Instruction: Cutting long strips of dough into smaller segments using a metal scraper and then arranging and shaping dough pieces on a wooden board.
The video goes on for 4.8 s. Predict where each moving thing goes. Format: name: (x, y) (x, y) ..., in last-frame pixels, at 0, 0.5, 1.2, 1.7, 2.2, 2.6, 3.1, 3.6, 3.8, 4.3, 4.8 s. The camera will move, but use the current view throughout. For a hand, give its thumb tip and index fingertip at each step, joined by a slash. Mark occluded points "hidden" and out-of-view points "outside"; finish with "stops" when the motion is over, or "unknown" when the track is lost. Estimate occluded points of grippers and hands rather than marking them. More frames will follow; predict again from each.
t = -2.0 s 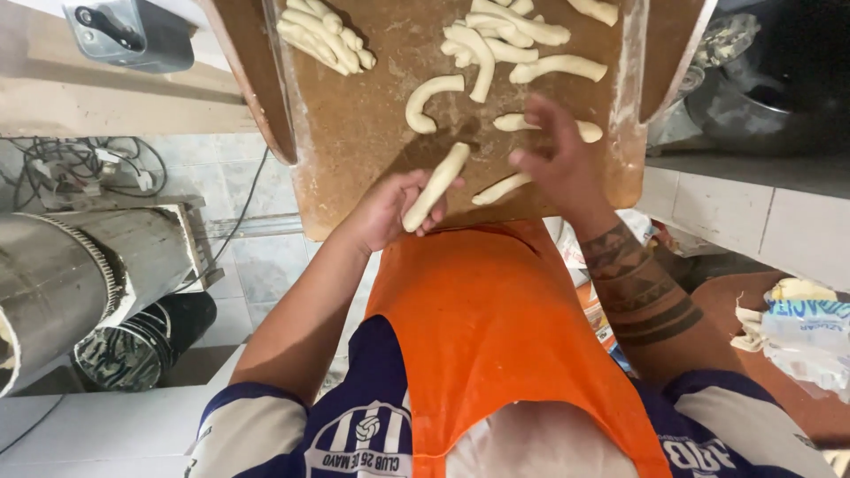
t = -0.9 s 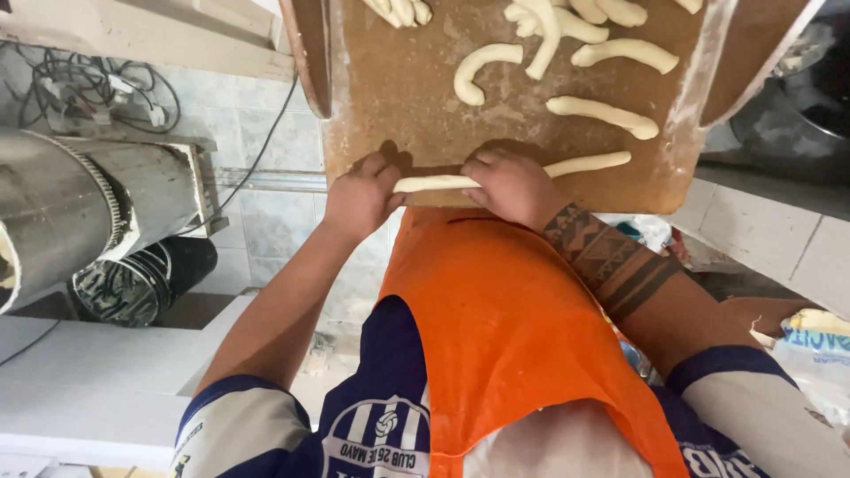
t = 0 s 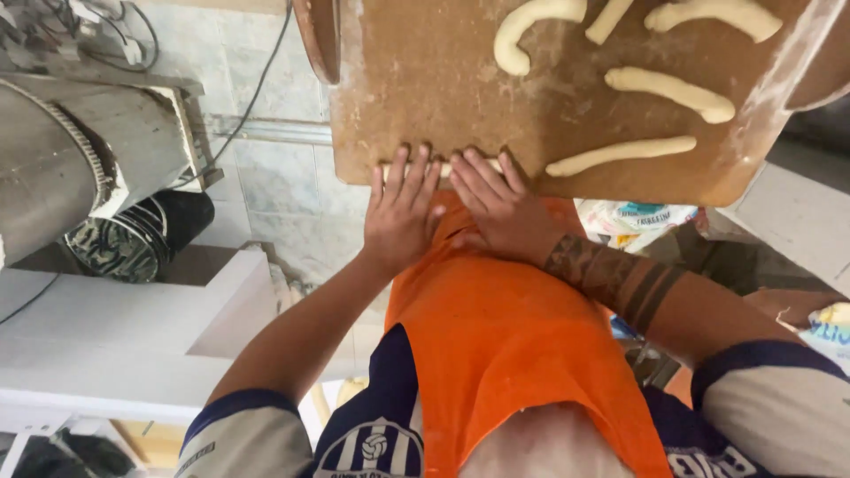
pale dough strip: (444, 170) (445, 156) (443, 109) stops
pale dough strip: (620, 151) (620, 151) (638, 144) (652, 160) (645, 158) (640, 177) (656, 164) (646, 165) (649, 140) (669, 159) (662, 165)
left hand: (446, 189)/(437, 142) (449, 172)/(446, 128) (580, 172)/(598, 139) (629, 179)/(646, 137) (628, 161)/(625, 109) (610, 195)/(638, 156) (622, 169)/(651, 130) (620, 177)/(630, 134) (629, 127)/(634, 78) (648, 167)/(661, 112) (628, 187)/(633, 131)
right hand: (453, 228)/(449, 157) (445, 216)/(451, 138) (647, 152)/(671, 124) (621, 203)/(649, 142) (613, 166)/(662, 112) (621, 197)/(642, 155) (635, 185)/(657, 133) (624, 174)/(664, 126) (626, 131)/(675, 76) (643, 168)/(682, 97) (637, 166)/(701, 116)

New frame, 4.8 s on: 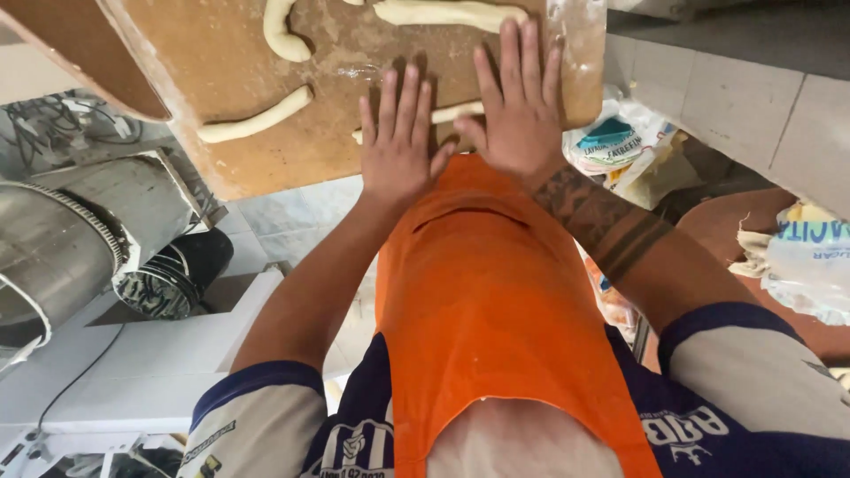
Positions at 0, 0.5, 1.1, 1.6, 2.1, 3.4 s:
pale dough strip: (454, 113) (451, 120) (446, 142) (561, 361) outside hidden
left hand: (458, 141)/(431, 85) (437, 159)/(411, 102) (396, 160)/(392, 145) (508, 331)/(550, 333) outside outside
right hand: (449, 119)/(480, 50) (454, 137)/(482, 66) (485, 164)/(499, 151) (569, 394)/(593, 414) outside outside

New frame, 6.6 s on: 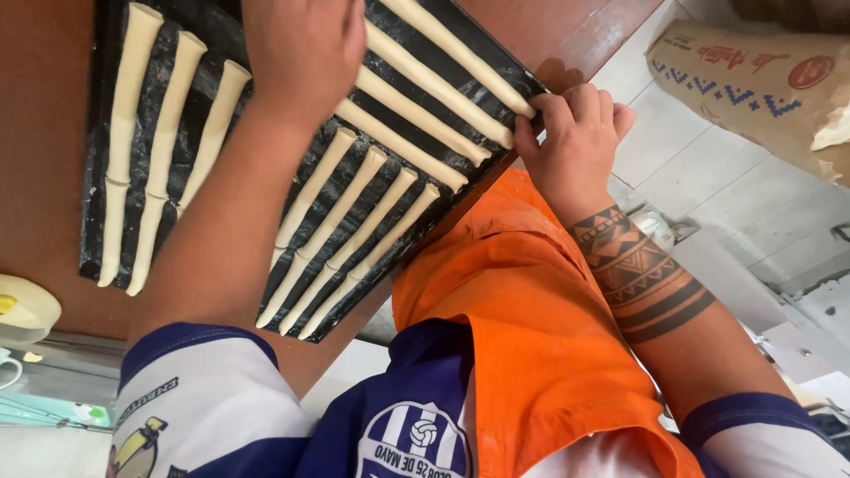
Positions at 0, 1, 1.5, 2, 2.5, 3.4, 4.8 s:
pale dough strip: (458, 53) (443, 42) stops
left hand: (374, 13)/outside (519, 154)/(528, 94) (546, 165)/(541, 95) (429, 56)/outside (481, 103)/(465, 22) (450, 57)/outside (477, 304)/(452, 296)
right hand: (529, 109)/(538, 106) (576, 180)/(596, 157) (586, 188)/(605, 166) (574, 190)/(591, 165) (589, 201)/(606, 176) (602, 204)/(623, 182) (530, 166)/(517, 127)

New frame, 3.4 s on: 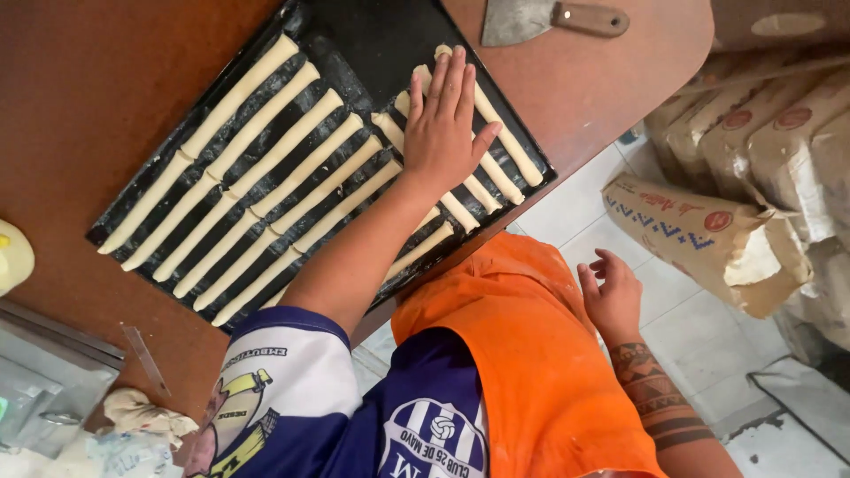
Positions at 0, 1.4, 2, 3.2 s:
left hand: (498, 124)/(470, 71) (462, 346)/(438, 338) (408, 433)/(408, 422) (307, 391)/(298, 381)
right hand: (581, 266)/(597, 253) (541, 209)/(539, 175) (397, 198)/(395, 130) (496, 110)/(506, 92)

